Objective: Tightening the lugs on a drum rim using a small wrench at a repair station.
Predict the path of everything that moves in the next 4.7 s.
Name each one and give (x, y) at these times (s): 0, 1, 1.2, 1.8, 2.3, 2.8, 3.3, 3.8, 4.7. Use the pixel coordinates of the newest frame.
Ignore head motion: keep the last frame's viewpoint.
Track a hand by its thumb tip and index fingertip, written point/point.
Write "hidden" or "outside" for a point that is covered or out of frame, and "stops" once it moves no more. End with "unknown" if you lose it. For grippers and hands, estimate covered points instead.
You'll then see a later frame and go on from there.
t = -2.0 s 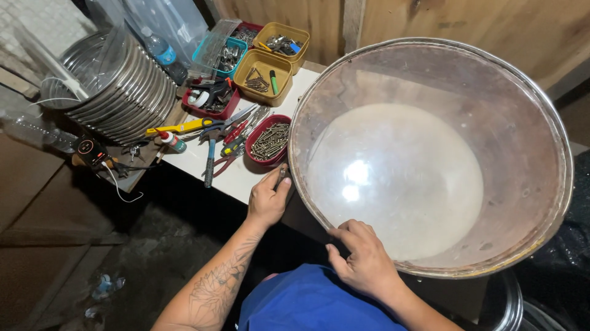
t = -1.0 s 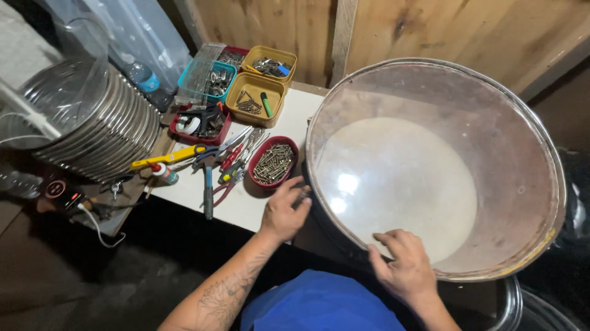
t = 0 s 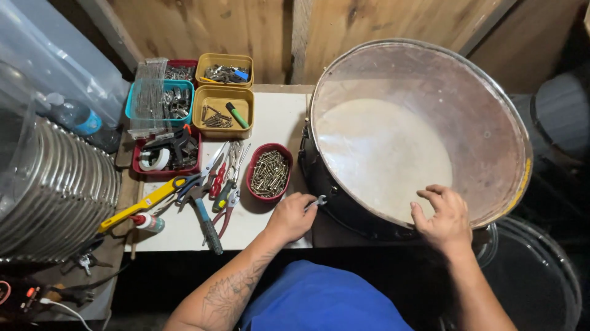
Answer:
large drum with clear head: (418, 139) (420, 138) (421, 137) (425, 134) (435, 134) (435, 131) (445, 129) (458, 131) (469, 139)
small silver wrench: (313, 204) (321, 189) (320, 189) (322, 188) (302, 158) (323, 175) (370, 236) (337, 177) (351, 196)
left hand: (315, 206)/(316, 200) (326, 189)/(327, 187) (322, 188)/(323, 185) (326, 192)/(324, 193) (321, 161)/(305, 167) (340, 176)/(329, 183) (383, 243)/(371, 240) (339, 176)/(337, 174) (355, 195)/(351, 196)
right hand: (413, 202)/(420, 194) (412, 205)/(418, 195) (413, 204)/(419, 194) (413, 203)/(420, 194) (416, 208)/(421, 199) (449, 198)/(454, 186) (492, 176)/(492, 170) (399, 213)/(401, 204) (418, 224)/(426, 225)

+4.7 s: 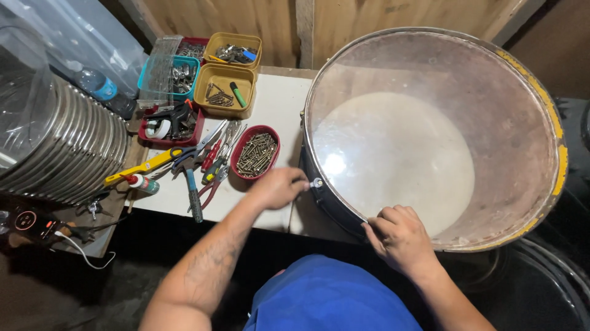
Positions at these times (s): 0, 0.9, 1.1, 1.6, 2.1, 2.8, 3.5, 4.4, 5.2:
small silver wrench: (305, 185) (306, 178) (306, 175) (307, 187) (305, 183) (307, 180) (305, 179) (305, 183) (327, 215)
left hand: (307, 184)/(307, 185) (311, 176)/(311, 175) (312, 175)/(311, 173) (315, 192)/(313, 190) (307, 183)/(310, 180) (311, 185)/(309, 182) (309, 179)/(310, 177) (310, 182)/(312, 180) (332, 193)/(329, 198)
right hand: (364, 224)/(372, 226) (349, 212)/(361, 216) stops

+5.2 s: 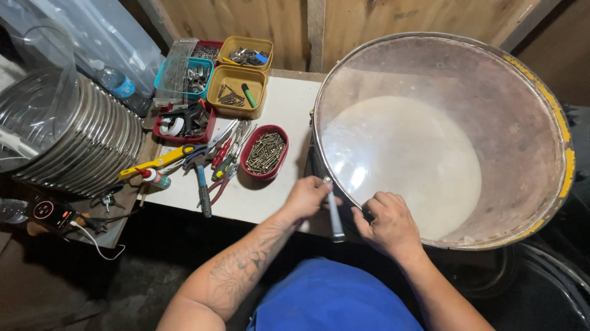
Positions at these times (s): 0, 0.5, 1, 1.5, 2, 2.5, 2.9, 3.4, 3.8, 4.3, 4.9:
small silver wrench: (334, 211) (314, 176) (330, 211) (313, 181) (316, 186) (315, 184) (315, 184) (306, 187) (314, 184) stops
left hand: (340, 190)/(336, 196) (320, 177)/(321, 175) (336, 196)/(333, 197) (320, 184)/(321, 176) (325, 185)/(326, 181) (328, 185)/(326, 179) (327, 186)/(325, 178) (316, 189)/(316, 180) (325, 186)/(326, 177) (328, 190)/(321, 181) (324, 187)/(323, 177)

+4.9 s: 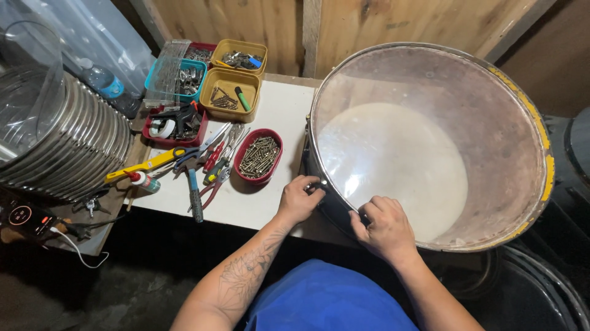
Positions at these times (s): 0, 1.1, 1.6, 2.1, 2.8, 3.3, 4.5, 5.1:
small silver wrench: (312, 188) (307, 189) (283, 191) (304, 176) (310, 162) (309, 171) (310, 165) (308, 171)
left hand: (321, 191)/(319, 181) (320, 196)/(314, 185) (289, 193)/(290, 187) (309, 177)/(309, 172) (315, 164)/(318, 163) (313, 174)/(313, 173) (315, 165)/(315, 165) (314, 172)/(315, 170)
right hand: (352, 212)/(364, 217) (353, 212)/(365, 217) (372, 231)/(380, 227) (426, 219)/(431, 225) (345, 209)/(351, 197) stops

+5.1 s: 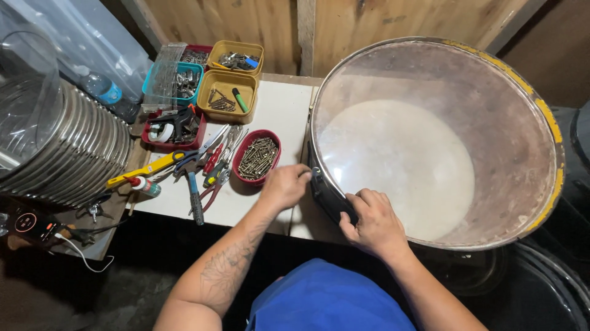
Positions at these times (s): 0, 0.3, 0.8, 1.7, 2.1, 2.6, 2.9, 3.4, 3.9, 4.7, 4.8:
small silver wrench: (304, 174) (307, 165) (301, 190) (307, 163) (324, 202) (306, 171) (307, 163) (321, 204) (304, 165) (308, 160) (307, 161)
left hand: (310, 174)/(312, 172) (312, 168)/(312, 166) (317, 185)/(313, 184) (313, 164)/(314, 162) (332, 188)/(326, 190) (313, 171)/(313, 170) (314, 165)/(314, 163) (327, 182)/(324, 189) (310, 165)/(311, 164) stops

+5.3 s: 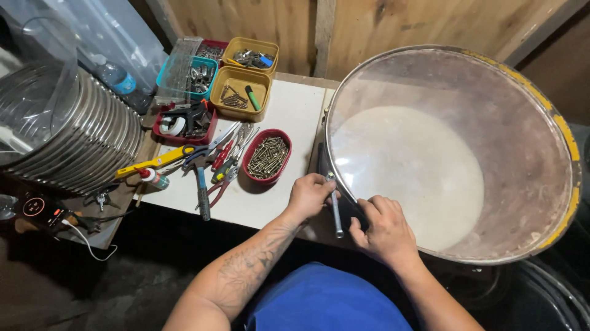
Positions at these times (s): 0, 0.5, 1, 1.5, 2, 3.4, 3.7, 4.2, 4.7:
small silver wrench: (335, 207) (319, 168) (319, 203) (318, 174) (321, 169) (333, 215) (319, 174) (320, 168) (310, 188)
left hand: (339, 185)/(334, 185) (326, 171)/(327, 167) (334, 191)/(327, 189) (323, 176)/(325, 173) (326, 172)/(324, 172) (343, 200)/(337, 195) (330, 175)/(328, 174) (328, 168)/(327, 168) (324, 198)/(321, 189)

